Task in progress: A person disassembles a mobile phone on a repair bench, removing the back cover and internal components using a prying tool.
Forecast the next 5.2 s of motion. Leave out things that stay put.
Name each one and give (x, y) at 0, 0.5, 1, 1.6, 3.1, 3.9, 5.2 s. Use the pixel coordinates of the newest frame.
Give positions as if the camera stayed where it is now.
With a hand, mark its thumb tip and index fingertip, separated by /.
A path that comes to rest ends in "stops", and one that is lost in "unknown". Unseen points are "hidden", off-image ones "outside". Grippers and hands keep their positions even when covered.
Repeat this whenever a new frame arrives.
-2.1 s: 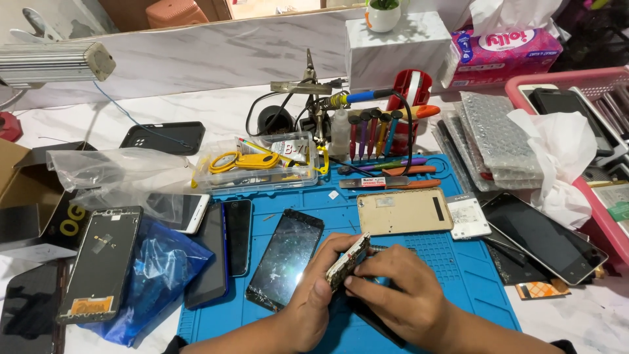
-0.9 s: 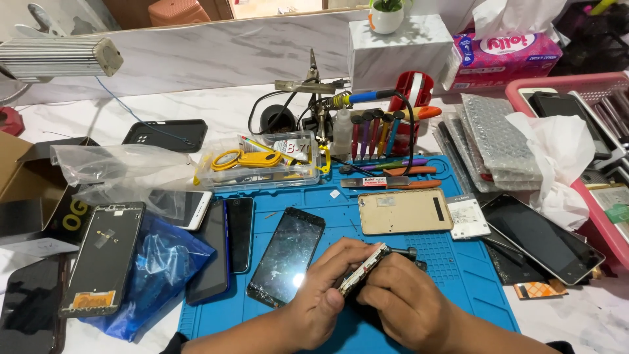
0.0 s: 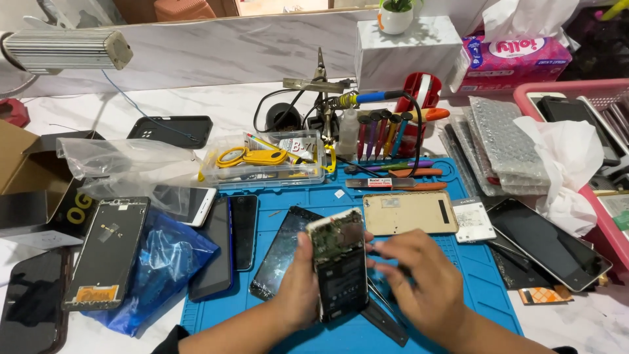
opened white smartphone: (339, 265) (336, 263) (337, 265) (342, 254) (362, 276) (368, 281) (324, 249)
black phone battery: (342, 284) (339, 281) (337, 282) hidden hidden hidden (393, 226)
left hand: (300, 234)/(367, 237) (294, 222)/(360, 229) (299, 242)/(363, 235) (313, 269)/(362, 237) (334, 296)/(381, 250) (334, 295)/(387, 261) (289, 203)/(351, 218)
right hand: (381, 264)/(379, 245) (372, 266)/(364, 244) (354, 285)/(351, 251) (346, 304)/(341, 278) (340, 319)/(346, 306) (344, 337)/(354, 326) (398, 227)/(403, 206)

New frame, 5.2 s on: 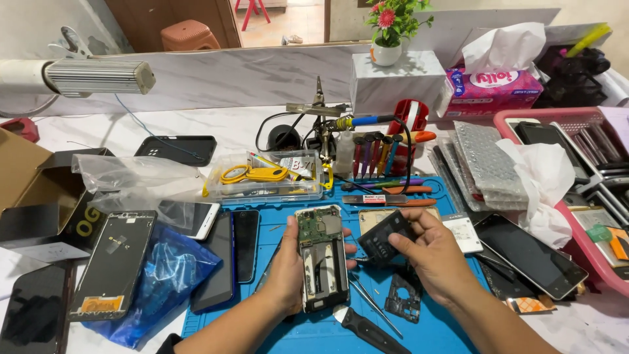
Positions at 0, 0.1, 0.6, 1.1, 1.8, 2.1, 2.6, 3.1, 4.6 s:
opened white smartphone: (322, 258) (328, 264) (331, 275) (336, 304) stops
black phone battery: (386, 238) (386, 242) (408, 223) (359, 264) (353, 262) (362, 275) (344, 255) (372, 278) (373, 256)
left hand: (290, 216)/(347, 231) (299, 220)/(357, 239) (319, 224)/(353, 237) (360, 276)/(360, 256) (352, 260)/(353, 253) (362, 277)/(357, 279) (332, 256)/(337, 265) (343, 270)/(348, 265) (357, 275)/(354, 280)
right hand: (390, 238)/(394, 219) (390, 242)/(396, 227) (423, 212)/(421, 205) (367, 275)/(369, 256) (364, 269)/(364, 254) (367, 277)/(369, 278) (366, 329)/(368, 299) (377, 275)/(394, 245) (375, 269)/(359, 270)

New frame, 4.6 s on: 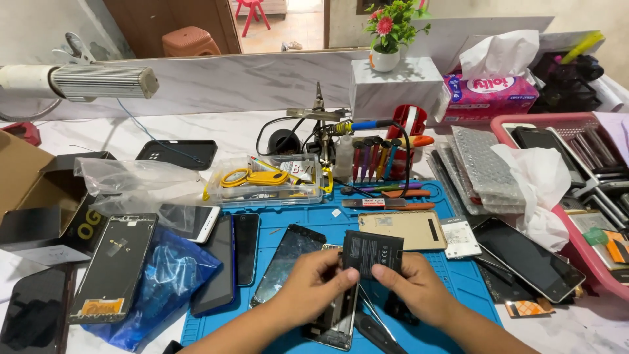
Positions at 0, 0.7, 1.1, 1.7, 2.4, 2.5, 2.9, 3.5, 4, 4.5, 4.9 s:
black phone battery: (372, 255) (371, 301) (382, 289) (381, 287) (371, 306) (371, 306) (362, 289) (368, 291) (371, 288) (370, 308) (361, 286)
left hand: (357, 273)/(354, 279) (365, 293)/(343, 312) (370, 317)/(357, 326) (364, 303)/(341, 318) (368, 315)/(350, 323) (366, 303)/(344, 316) (348, 275)/(331, 296) (360, 295)/(357, 310) (356, 300)/(351, 318) (367, 303)/(352, 318) (359, 288)/(347, 303)
right hand: (375, 268)/(359, 269) (372, 279)/(385, 308) (387, 269)/(390, 297) (376, 288)/(367, 301) (373, 285)/(392, 309) (371, 288)/(384, 312) (367, 298)/(365, 314) (374, 286)/(392, 314) (378, 293)/(377, 312) (379, 287)/(367, 312) (372, 289)/(382, 312)

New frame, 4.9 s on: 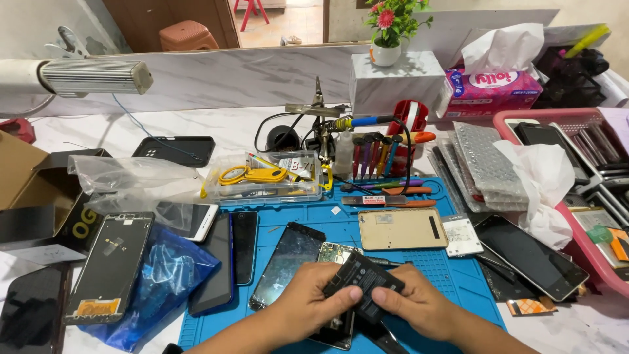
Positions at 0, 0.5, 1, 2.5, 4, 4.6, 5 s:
opened white smartphone: (334, 315) (334, 315) (337, 293) (356, 274) (348, 261) (348, 264) (346, 269)
black phone battery: (363, 286) (295, 222) (293, 226) (282, 228) stops
left hand: (361, 288)/(348, 303) (295, 218)/(286, 225) (292, 234)/(290, 209) (337, 253)/(338, 231) (330, 248)/(330, 225) stops
right hand: (373, 290)/(384, 313) (374, 259)/(377, 264) (353, 302)/(348, 257) (372, 266)/(362, 264) (382, 273)/(360, 273) (380, 271)/(366, 264) (387, 268)/(380, 258)

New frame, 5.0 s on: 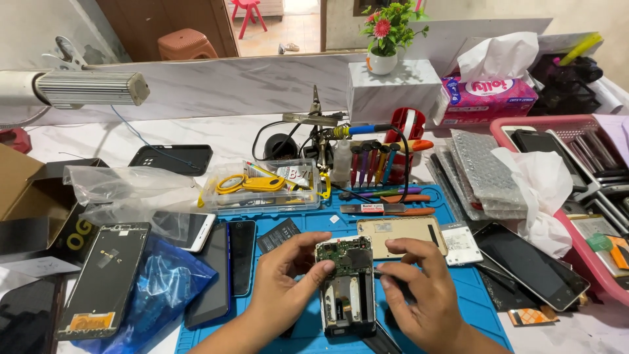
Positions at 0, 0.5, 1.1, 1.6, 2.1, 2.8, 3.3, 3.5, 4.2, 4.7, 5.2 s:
opened white smartphone: (347, 286) (348, 290) (352, 280) (355, 282) (357, 281) (353, 284) (354, 301) (355, 301) (355, 297) (355, 297) (352, 292)
left hand: (331, 262)/(330, 237) (333, 264)/(332, 239) (339, 283)/(340, 256) (341, 290)/(338, 257) (346, 298)/(344, 266) (324, 277)/(341, 270) (319, 266)/(335, 263) (322, 267)/(336, 263) (330, 271)/(335, 254) stops
right hand: (387, 278)/(381, 268) (377, 281)/(378, 261) (377, 290)/(393, 266) (378, 291)/(390, 269) (383, 289)/(376, 273) (381, 290)/(377, 273) (387, 288)/(379, 256) (385, 287)/(377, 255) (383, 282)/(376, 249) stops

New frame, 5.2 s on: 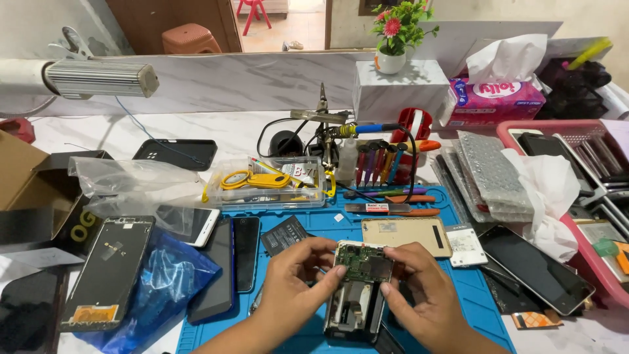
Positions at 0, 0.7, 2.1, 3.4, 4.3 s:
opened white smartphone: (358, 290) (396, 286) (391, 337) (312, 249) (316, 254)
black-handled prying tool: (386, 342) hidden hidden (381, 305) (381, 304)
left hand: (341, 269)/(338, 249) (367, 331)/(358, 336) (385, 339)/(409, 328) (281, 225)/(328, 218) (283, 228)/(335, 227)
right hand: (385, 283)/(384, 249) (413, 283)/(416, 282) (366, 305)/(360, 306) (362, 308)/(367, 282) (368, 296)/(368, 282)

